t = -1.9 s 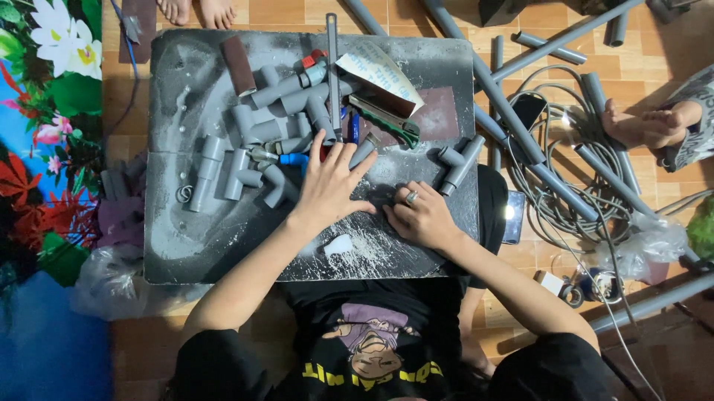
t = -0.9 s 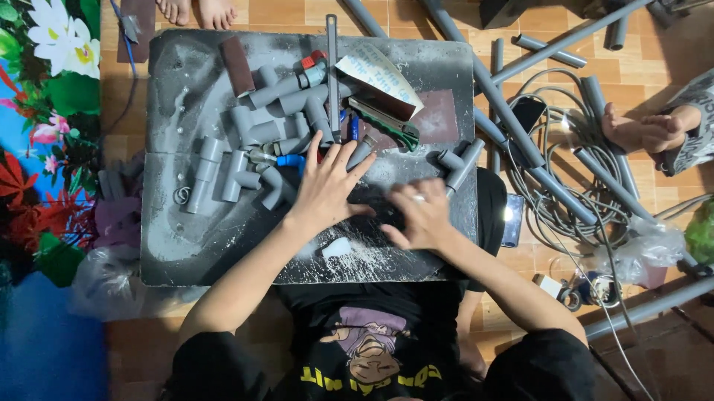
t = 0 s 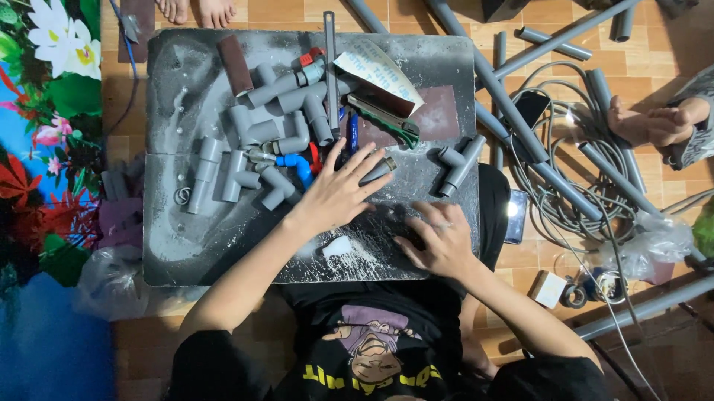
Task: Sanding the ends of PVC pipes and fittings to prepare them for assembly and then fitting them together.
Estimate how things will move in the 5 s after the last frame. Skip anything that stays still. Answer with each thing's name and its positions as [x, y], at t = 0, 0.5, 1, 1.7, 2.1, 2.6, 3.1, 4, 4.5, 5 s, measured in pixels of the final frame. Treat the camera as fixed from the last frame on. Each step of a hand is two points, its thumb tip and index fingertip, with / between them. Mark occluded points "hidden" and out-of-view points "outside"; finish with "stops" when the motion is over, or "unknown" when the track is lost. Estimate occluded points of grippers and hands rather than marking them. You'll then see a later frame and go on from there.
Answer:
grey PVC pipe with threaded end: [370, 174] [348, 162] [336, 177] stops
left hand: [371, 204]/[392, 174] [371, 195]/[378, 195] [381, 244]/[398, 197] [383, 259]/[395, 191] [384, 251]/[407, 183] [378, 253]/[398, 195] [383, 257]/[395, 188] [383, 255]/[401, 191] [384, 257]/[395, 185] [386, 253]/[400, 191]
right hand: [397, 235]/[407, 216] [382, 236]/[382, 198] [405, 223]/[427, 235] [399, 242]/[399, 208] [389, 213]/[409, 223] [401, 234]/[421, 228] [390, 239]/[386, 203] [405, 244]/[408, 223] [381, 243]/[382, 210] [397, 222]/[422, 228]

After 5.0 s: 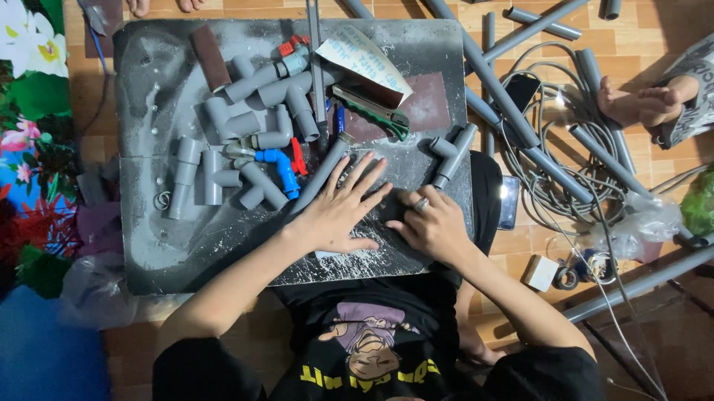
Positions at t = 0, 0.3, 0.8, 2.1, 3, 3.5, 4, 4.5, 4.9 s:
left hand: [378, 249]/[390, 185] [377, 250]/[392, 186] [378, 249]/[384, 191] [377, 250]/[385, 175] [373, 252]/[385, 173] [374, 252]/[384, 172] [370, 250]/[383, 177] [350, 116]/[358, 116] [349, 74]/[349, 63]
right hand: [388, 217]/[413, 222] [390, 236]/[394, 214] [374, 231]/[373, 195] [379, 235]/[376, 200] [390, 222]/[391, 196] [373, 226]/[377, 206] [378, 211]/[402, 210] [381, 103]/[395, 115] [374, 73]/[366, 65]

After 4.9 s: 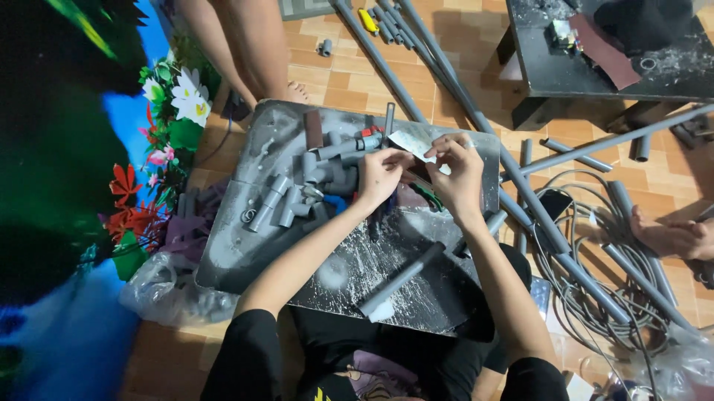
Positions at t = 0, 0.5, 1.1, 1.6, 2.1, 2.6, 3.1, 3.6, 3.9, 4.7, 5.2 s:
hacksaw blade with black taped handle: [387, 136] [387, 136] [387, 136] [387, 136] [387, 136] [387, 136] [387, 136] [387, 136] [387, 136] [387, 136] [379, 180]
left hand: [412, 163]/[413, 156] [389, 139]/[430, 149] [447, 222]/[426, 181] [420, 179]/[428, 165] [409, 238]/[405, 223] [390, 210]/[393, 208] [392, 199]/[392, 186] [375, 189]/[376, 188] [364, 176]/[367, 176] [365, 179]/[370, 183] [364, 182]/[369, 178]
right hand: [432, 163]/[428, 156] [394, 186]/[399, 146] [449, 165]/[438, 169] [447, 168]/[448, 172] [446, 179]/[445, 183] [422, 197]/[421, 201] [416, 202]/[416, 205] [416, 202]/[416, 205] [415, 201]/[415, 204] [391, 228]/[401, 222] [372, 254]/[376, 232]

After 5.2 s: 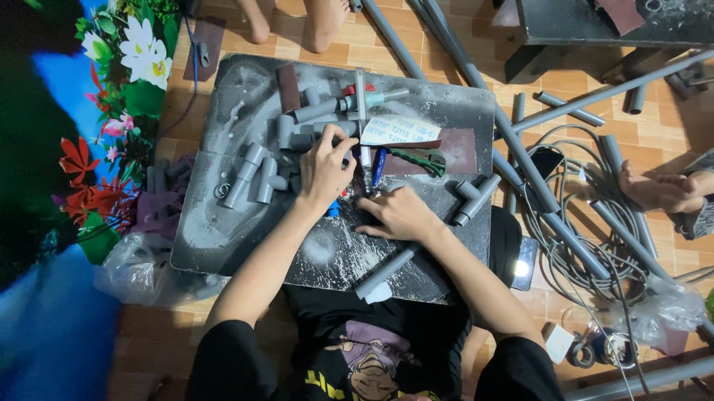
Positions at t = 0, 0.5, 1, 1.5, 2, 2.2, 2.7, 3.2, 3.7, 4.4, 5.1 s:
grey PVC pipe with threaded end: [393, 265] [393, 265] [393, 265] [393, 265] [399, 262] [390, 243] [276, 140] [279, 142] [302, 97] hidden hidden
long grey PVC tee assembly: [330, 129] [324, 125] [314, 106] [400, 162] [452, 138] [450, 138] [416, 162] [417, 173] [402, 176] [466, 28] [531, 16]
small white plastic piece: [378, 293] [378, 293] [378, 293] [378, 293] [378, 293] [378, 293] [378, 293] [378, 293] [378, 293] [365, 304] [366, 248]
left hand: [349, 150]/[354, 145] [348, 144]/[357, 147] [325, 128]/[340, 134] [399, 196]/[395, 200] [423, 256]/[418, 232] [407, 241]/[418, 230] [340, 153]/[332, 126] [347, 160]/[338, 139] [327, 117]/[337, 97] [388, 346]/[392, 337] [348, 310]/[348, 310]
right hand: [360, 228]/[363, 204] [368, 211]/[380, 198] [372, 207]/[380, 193] [388, 186]/[381, 169] [431, 149]/[436, 183] [441, 146]/[429, 186] [406, 172]/[422, 196] [404, 183]/[417, 211] [378, 193]/[396, 210] [452, 34]/[455, 45] [531, 20]/[539, 19]

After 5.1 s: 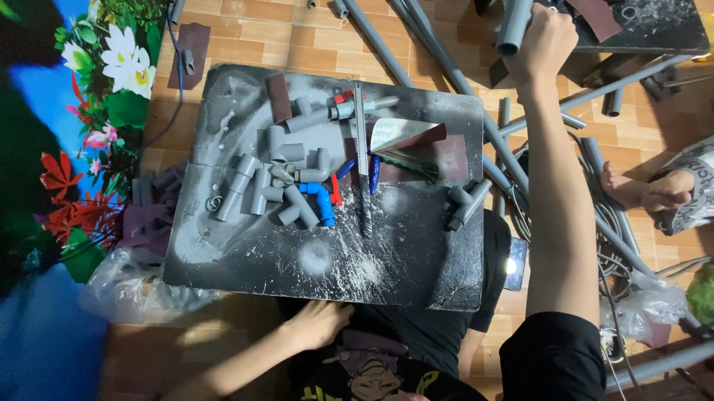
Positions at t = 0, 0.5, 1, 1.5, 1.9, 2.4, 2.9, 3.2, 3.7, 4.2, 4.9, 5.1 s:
grey PVC pipe with threaded end: hidden [477, 16] [402, 51] [501, 153] [501, 153] [488, 141] [466, 128] [455, 120] [366, 101] [321, 100] [268, 80] [256, 83]
long grey PVC tee assembly: [517, 20] [493, 76] [515, 157] [571, 249] [569, 239] [556, 223] [533, 200] [523, 189] [445, 180] [389, 160] [342, 122] [326, 126]
small white plastic piece: [360, 258] [361, 209] [344, 149] [343, 156] [344, 158] [344, 158] [343, 158] [344, 157] hidden hidden hidden hidden
left hand: [341, 315]/[341, 314] [358, 206]/[357, 188] [347, 148]/[340, 134] [345, 152]/[340, 142] [344, 156]/[339, 146] [345, 156]/[341, 151] [345, 155]/[341, 148] [344, 154]/[339, 148] [342, 153]/[334, 148] stops
right hand: [516, 23]/[523, 22] [468, 89]/[470, 95] [500, 172]/[502, 203] [548, 250]/[558, 281] [550, 252]/[552, 259] [536, 229]/[542, 242] [519, 212]/[531, 235] [512, 198]/[524, 223] [438, 192]/[463, 213] [393, 172]/[416, 190] [348, 141]/[368, 150] [335, 151]/[354, 152]

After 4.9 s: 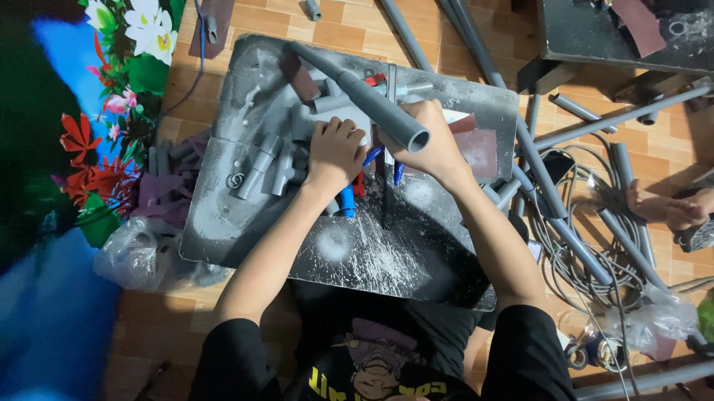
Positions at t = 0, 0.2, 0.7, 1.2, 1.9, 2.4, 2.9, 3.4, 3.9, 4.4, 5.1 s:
grey PVC pipe with threaded end: [316, 60] [301, 62] [274, 85] [293, 130] [320, 143] [311, 156] [309, 159] [326, 143] [350, 101] [408, 97] [387, 94]
long grey PVC tee assembly: [382, 110] [364, 113] [336, 138] [368, 192] [448, 165] [441, 168] [443, 180] [475, 170] [485, 137] [481, 136] [447, 145]
left hand: [369, 145]/[362, 139] [366, 145]/[357, 138] [365, 142]/[359, 144] [376, 139]/[361, 141] [393, 162]/[385, 127] [393, 178]/[370, 156] [393, 181]/[362, 163] [379, 153]/[375, 133] [387, 150]/[395, 147] [385, 161]/[391, 147] [395, 178]/[400, 158]
right hand: [386, 132]/[406, 142] [371, 141]/[390, 143] [348, 158]/[370, 162] [376, 210]/[403, 218] [461, 173]/[441, 174] [449, 180]/[439, 159] [440, 182]/[439, 206] [460, 175]/[470, 179] [469, 178]/[487, 148] [466, 178]/[484, 146] [455, 188]/[450, 155]

